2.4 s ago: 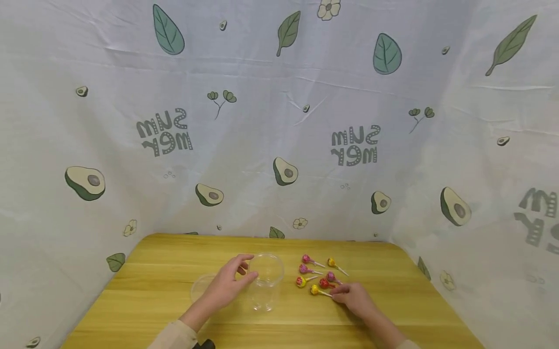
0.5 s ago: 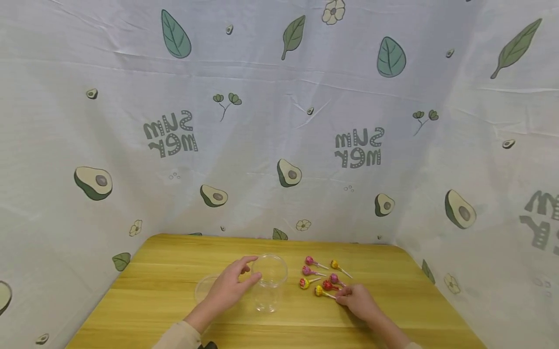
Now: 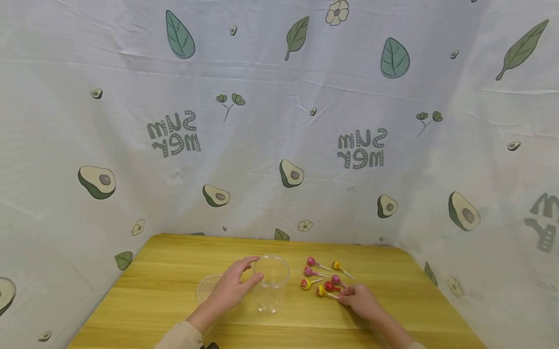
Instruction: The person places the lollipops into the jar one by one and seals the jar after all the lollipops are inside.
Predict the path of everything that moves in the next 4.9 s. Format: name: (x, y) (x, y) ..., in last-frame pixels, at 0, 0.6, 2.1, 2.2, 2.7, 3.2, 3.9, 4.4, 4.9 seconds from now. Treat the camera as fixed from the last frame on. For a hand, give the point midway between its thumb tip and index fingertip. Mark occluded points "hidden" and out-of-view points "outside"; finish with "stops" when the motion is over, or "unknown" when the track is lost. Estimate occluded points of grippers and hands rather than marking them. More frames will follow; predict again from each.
yellow lollipop: (322, 291) (322, 285) (305, 261) (303, 259) (298, 255) (290, 252) (280, 260) (273, 265) (267, 269)
right hand: (350, 302) (350, 298) (333, 269) (332, 267) (327, 261) (320, 255) (309, 258) (301, 259) (292, 261)

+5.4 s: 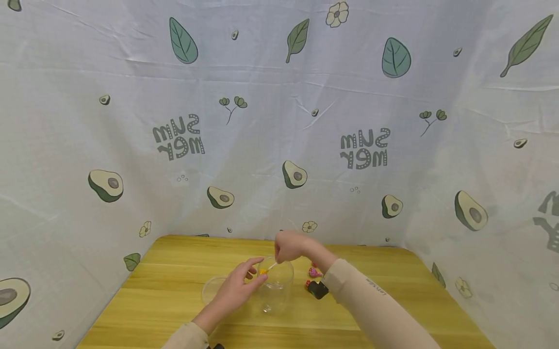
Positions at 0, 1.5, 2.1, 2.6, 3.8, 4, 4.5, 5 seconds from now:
yellow lollipop: (264, 271) (263, 291) (263, 300) stops
right hand: (290, 263) (286, 274) (286, 279) (286, 275) (325, 267) (330, 269) (343, 275) (352, 281)

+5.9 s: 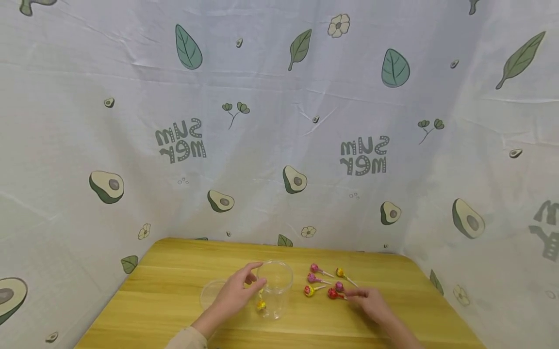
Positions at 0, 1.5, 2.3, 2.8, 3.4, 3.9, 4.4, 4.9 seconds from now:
right hand: (358, 299) (360, 306) (360, 307) (361, 307) (362, 310) (362, 309) (364, 310) (363, 303)

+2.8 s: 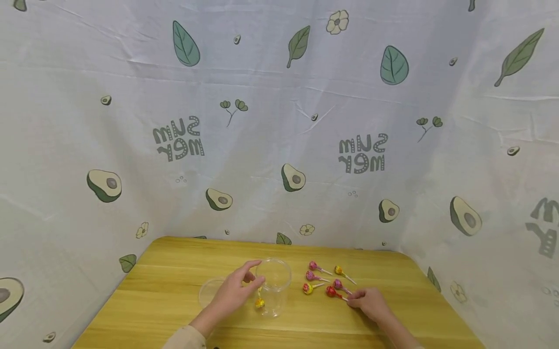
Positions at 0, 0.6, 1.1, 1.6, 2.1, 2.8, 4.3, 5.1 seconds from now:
red lollipop: (332, 292) (332, 292) (333, 291) (334, 292) (333, 285) (330, 276) (303, 262) (289, 259)
right hand: (359, 305) (360, 307) (361, 306) (362, 307) (362, 300) (359, 288) (333, 265) (318, 258)

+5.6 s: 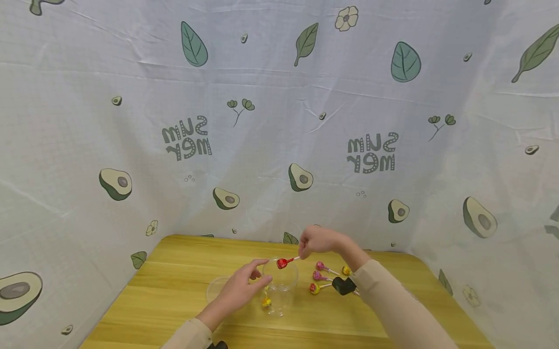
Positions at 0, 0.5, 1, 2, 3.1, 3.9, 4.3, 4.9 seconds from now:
red lollipop: (283, 263) (272, 270) (272, 277) (271, 292) (281, 294) stops
right hand: (311, 260) (299, 263) (296, 268) (295, 277) (297, 272) (319, 269) (326, 271) (330, 279)

